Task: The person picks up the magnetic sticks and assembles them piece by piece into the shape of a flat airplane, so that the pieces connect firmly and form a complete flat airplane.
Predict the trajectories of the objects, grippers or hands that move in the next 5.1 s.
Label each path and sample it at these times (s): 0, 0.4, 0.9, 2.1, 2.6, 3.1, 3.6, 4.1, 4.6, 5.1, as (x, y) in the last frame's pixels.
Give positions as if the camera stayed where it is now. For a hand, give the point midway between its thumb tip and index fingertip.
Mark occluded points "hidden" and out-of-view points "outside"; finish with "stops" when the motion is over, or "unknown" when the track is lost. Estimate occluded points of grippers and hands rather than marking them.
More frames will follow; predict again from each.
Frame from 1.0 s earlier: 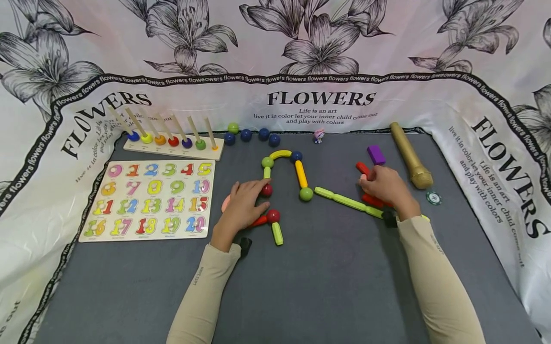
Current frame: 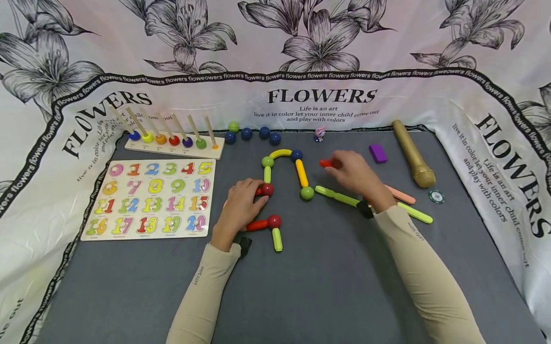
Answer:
short red magnetic stick: (329, 163) (287, 190) stops
blue magnetic ball: (230, 138) (230, 138) (230, 138) (230, 138) (230, 138) (230, 138) (229, 141) (254, 149) (310, 215) (277, 255)
left hand: (271, 190) (272, 190) (275, 189) (267, 221) (261, 229) (257, 229) (255, 228) (266, 224) (280, 229) (282, 227)
right hand: (332, 169) (290, 192) (309, 191) (304, 192) (295, 184) (251, 137) (230, 145) (256, 151) (311, 216) (284, 257)

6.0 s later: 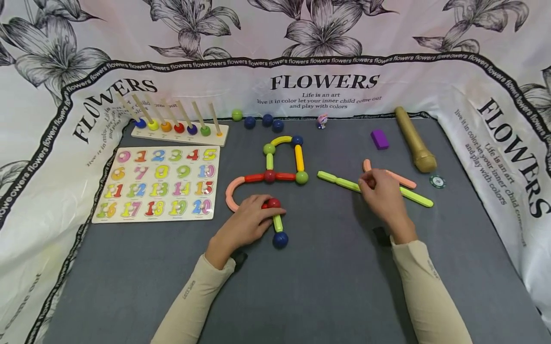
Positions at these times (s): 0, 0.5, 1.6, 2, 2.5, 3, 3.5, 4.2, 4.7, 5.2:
curved pink magnetic stick: (367, 165) (367, 166) (310, 228) (294, 253) (294, 255) (293, 255) (292, 257) stops
right hand: (362, 181) (371, 170) (311, 225) (298, 254) (301, 257) (301, 259) (301, 259) (299, 252) (291, 143) (281, 128)

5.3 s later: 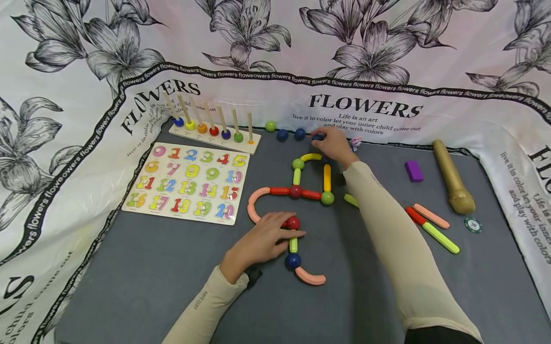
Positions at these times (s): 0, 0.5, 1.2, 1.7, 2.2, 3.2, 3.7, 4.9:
blue magnetic ball: (318, 138) (356, 207) (332, 269) (340, 264) (340, 268) (333, 277) stops
long green magnetic stick: (441, 238) (441, 238) (441, 238) (441, 238) (441, 238) (440, 231) (440, 228) (452, 233)
short red magnetic stick: (416, 216) (416, 216) (416, 216) (416, 216) (416, 216) (416, 216) (416, 216) (433, 216)
left hand: (301, 237) (302, 236) (303, 234) (319, 276) (322, 274) (320, 279) (321, 282) (323, 282)
right hand: (315, 140) (356, 207) (330, 269) (338, 263) (338, 265) (419, 207) (440, 226) (450, 232)

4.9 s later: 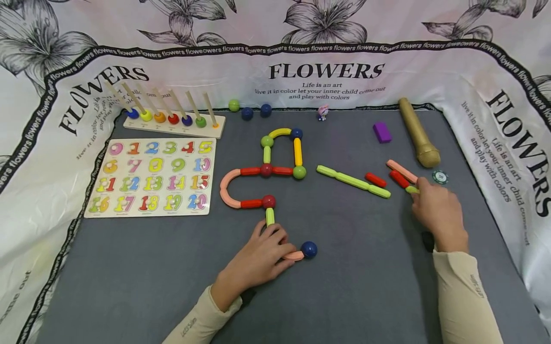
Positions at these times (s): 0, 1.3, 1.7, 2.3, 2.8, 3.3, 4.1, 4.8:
long green magnetic stick: (418, 194) (311, 220) (308, 227) (305, 228) (304, 229) (304, 229) (304, 229) (308, 223)
blue magnetic ball: (266, 110) (266, 110) (266, 110) (266, 110) (266, 110) (263, 111) (287, 135) (311, 199)
left hand: (299, 258) (298, 257) (297, 259) (295, 251) (271, 210) (269, 223) (278, 218) (320, 234)
right hand: (418, 193) (314, 215) (311, 224) (314, 217) (303, 152) (267, 115) (287, 138) (315, 195)

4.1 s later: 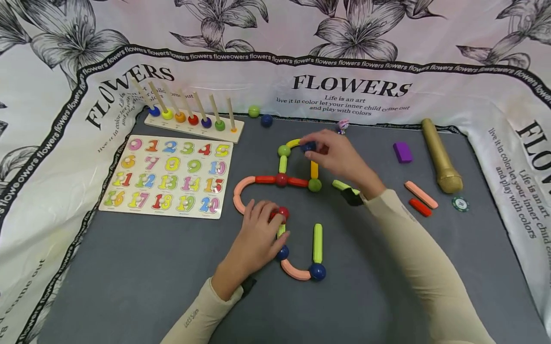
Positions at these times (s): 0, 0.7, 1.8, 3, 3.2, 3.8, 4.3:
blue magnetic ball: (308, 146) (326, 213) (318, 216) stops
short red magnetic stick: (395, 201) (395, 201) (391, 200) (332, 197) (304, 205) (296, 213) (301, 216)
left hand: (292, 230) (332, 249) (282, 208) stops
right hand: (308, 149) (330, 209) (392, 190) (334, 201) (305, 208) (298, 215) (316, 215)

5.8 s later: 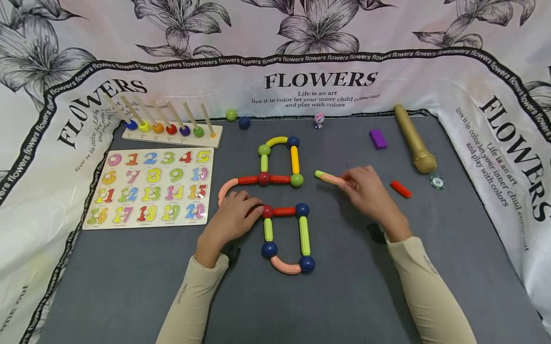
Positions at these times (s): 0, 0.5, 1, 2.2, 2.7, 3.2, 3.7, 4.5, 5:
straight pink magnetic stick: (337, 182) (318, 183) stops
long green magnetic stick: (353, 182) (357, 178) (361, 174) (398, 174) (406, 159) (338, 199) (325, 200) stops
short green magnetic stick: (319, 174) (319, 174) (337, 162) (361, 165) stops
short green magnetic stick: (376, 196) (376, 196) hidden (392, 150) (377, 171) stops
right hand: (345, 183) (326, 184) (359, 181) (393, 158) (405, 155) (342, 196) (332, 197) (351, 151) (260, 120)

